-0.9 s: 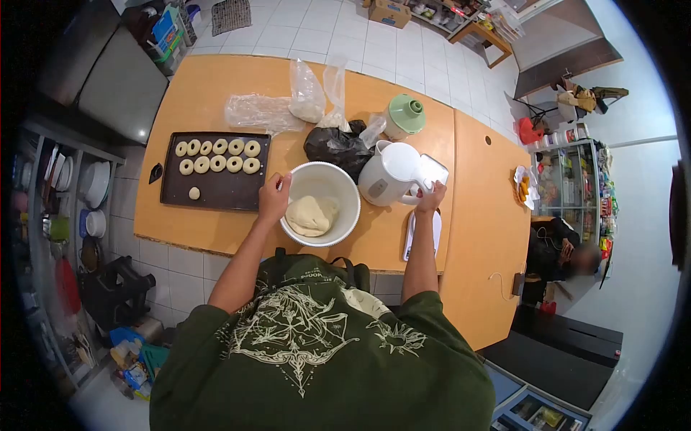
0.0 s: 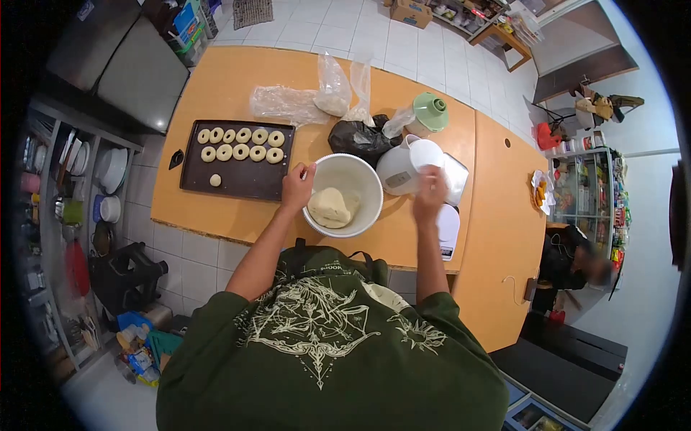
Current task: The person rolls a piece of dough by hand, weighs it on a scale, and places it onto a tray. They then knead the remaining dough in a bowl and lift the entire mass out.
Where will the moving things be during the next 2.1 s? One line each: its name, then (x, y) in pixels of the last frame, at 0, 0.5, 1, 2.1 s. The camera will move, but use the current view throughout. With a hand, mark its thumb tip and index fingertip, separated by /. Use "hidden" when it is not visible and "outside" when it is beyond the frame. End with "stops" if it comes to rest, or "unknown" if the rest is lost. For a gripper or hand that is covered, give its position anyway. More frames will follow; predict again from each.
large mass of pale dough: (331, 207) (327, 211) (339, 190) (334, 199)
right hand: (422, 171)/(422, 167) (317, 204)/(339, 186) (343, 181)/(354, 173) (341, 188)/(343, 183)

